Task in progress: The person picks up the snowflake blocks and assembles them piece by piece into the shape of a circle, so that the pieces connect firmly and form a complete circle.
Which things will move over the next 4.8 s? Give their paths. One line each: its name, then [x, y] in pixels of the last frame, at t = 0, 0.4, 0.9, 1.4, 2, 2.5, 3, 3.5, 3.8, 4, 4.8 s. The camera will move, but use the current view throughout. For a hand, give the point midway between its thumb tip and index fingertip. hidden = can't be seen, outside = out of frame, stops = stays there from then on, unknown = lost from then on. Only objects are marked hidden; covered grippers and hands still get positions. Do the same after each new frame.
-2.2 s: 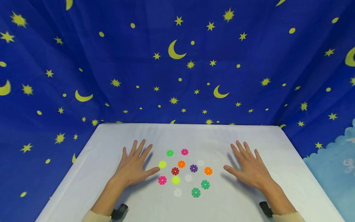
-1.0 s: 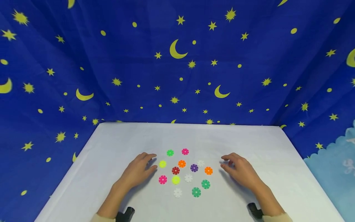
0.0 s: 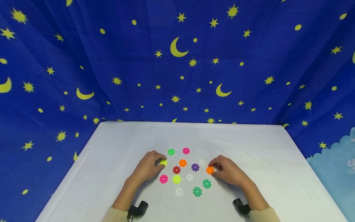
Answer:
yellow snowflake block: [164, 163] [163, 162] [167, 163] [174, 164] [185, 171] [188, 174] [189, 177] [188, 178] [188, 180] [188, 178] [187, 173]
orange snowflake block: [210, 170] [211, 171] [209, 169] [205, 169] [200, 171] [198, 172] [197, 175] [195, 176] [194, 178] [194, 177] [192, 174]
left hand: [164, 164] [164, 163] [167, 161] [173, 162] [185, 168] [187, 172] [189, 174] [187, 175] stops
right hand: [209, 171] [211, 171] [209, 169] [205, 169] [200, 172] [197, 174] [195, 177] [192, 179] [192, 180] [192, 180] [193, 176]

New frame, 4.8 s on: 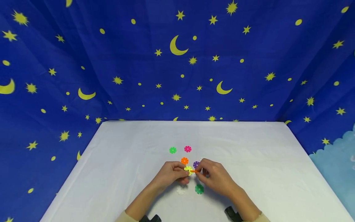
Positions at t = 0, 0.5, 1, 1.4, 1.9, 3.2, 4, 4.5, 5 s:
orange snowflake block: [194, 171] [188, 176] [187, 175] [187, 176] [186, 179] [186, 181] [187, 184] [186, 182] [185, 180]
teal green snowflake block: [208, 181] [208, 181] [209, 180] [209, 180] [204, 171] [193, 170] [192, 173] [192, 171] [190, 168]
right hand: [194, 174] [195, 176] [204, 180] [206, 181] [203, 170] [193, 171] [193, 173] [192, 172] [196, 175]

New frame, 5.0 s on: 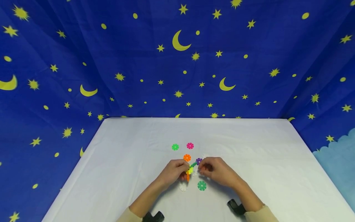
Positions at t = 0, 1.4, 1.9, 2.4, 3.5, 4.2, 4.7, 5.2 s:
yellow snowflake block: [190, 170] [190, 170] [191, 171] [192, 173] [193, 174] [194, 174] [193, 177] [192, 178]
orange snowflake block: [187, 177] [190, 177] [190, 178] [191, 180] [193, 182] [195, 182] [197, 185] [197, 184]
teal green snowflake block: [202, 186] [203, 174] [204, 163] [202, 161] [200, 164] [199, 164] [195, 165] [192, 165]
right hand: [198, 172] [202, 170] [203, 160] [203, 159] [201, 162] [199, 161] [196, 163] [196, 159]

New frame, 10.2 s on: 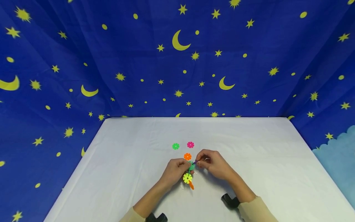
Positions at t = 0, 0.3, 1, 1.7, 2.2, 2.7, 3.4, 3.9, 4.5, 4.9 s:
right hand: [196, 163] [199, 159] [205, 159] [206, 158] [204, 157] [202, 152] [201, 154] [200, 156] stops

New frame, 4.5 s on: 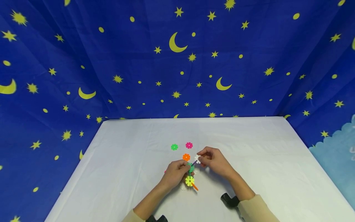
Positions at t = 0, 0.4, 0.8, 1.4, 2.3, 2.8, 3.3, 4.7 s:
yellow snowflake block: [190, 181] [189, 181] [191, 182] [197, 183] [192, 182] [181, 180] [177, 181] [177, 184]
orange snowflake block: [195, 187] [195, 187] [197, 187] [204, 185] [200, 183] [189, 185] [184, 185] [183, 189]
teal green snowflake block: [190, 174] [190, 174] [190, 175] [194, 177] [189, 177] [180, 174] [176, 174] [176, 177]
teal green snowflake block: [191, 168] [192, 168] [191, 169] [191, 172] [185, 170] [180, 169] [177, 168] [178, 171]
purple snowflake block: [194, 163] [194, 163] [194, 163] [193, 165] [187, 164] hidden hidden hidden
white snowflake block: [197, 159] [197, 160] [196, 160] [193, 159] [188, 157] [185, 157] [183, 158] [185, 160]
white snowflake block: [195, 171] [195, 171] [195, 171] [195, 171] [195, 171] [195, 171] [193, 172] [191, 158]
left hand: [190, 169] [190, 169] [189, 169] [189, 162] [186, 157] [183, 154] [180, 155] [182, 158]
right hand: [197, 157] [197, 157] [196, 157] [193, 157] [193, 156] [193, 168] [195, 171] [192, 161]

